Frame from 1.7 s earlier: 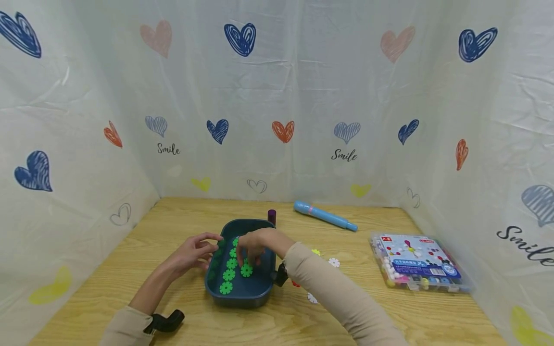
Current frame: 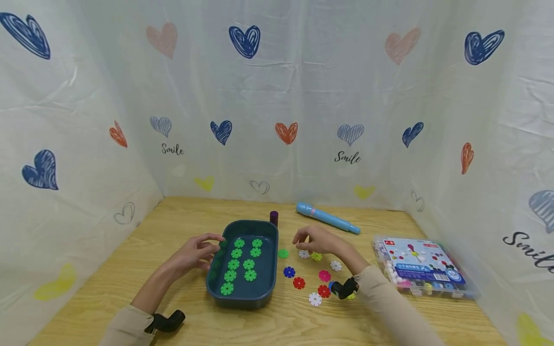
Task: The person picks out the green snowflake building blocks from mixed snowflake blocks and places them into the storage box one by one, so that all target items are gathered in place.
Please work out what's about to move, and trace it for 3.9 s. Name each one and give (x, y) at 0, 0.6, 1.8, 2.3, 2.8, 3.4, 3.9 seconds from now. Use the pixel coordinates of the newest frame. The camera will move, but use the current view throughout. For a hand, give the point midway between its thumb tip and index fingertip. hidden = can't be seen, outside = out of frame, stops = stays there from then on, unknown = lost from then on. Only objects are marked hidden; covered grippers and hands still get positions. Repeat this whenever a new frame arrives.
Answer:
green snowflake block: (283, 254) (283, 254) (287, 250) (286, 238) (267, 238) (252, 250) (249, 264)
right hand: (293, 248) (281, 253) (287, 249) (284, 237) (265, 237) (248, 248) (245, 263)

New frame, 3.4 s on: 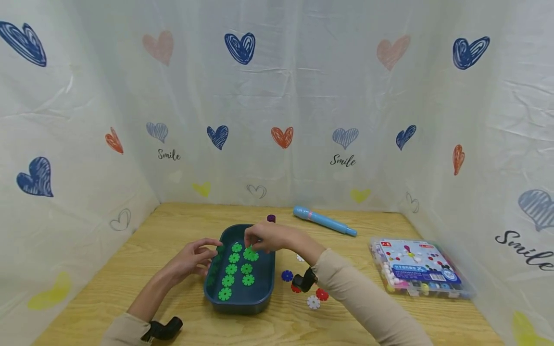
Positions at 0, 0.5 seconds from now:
green snowflake block: (249, 254) (247, 268)
right hand: (245, 252) (242, 266)

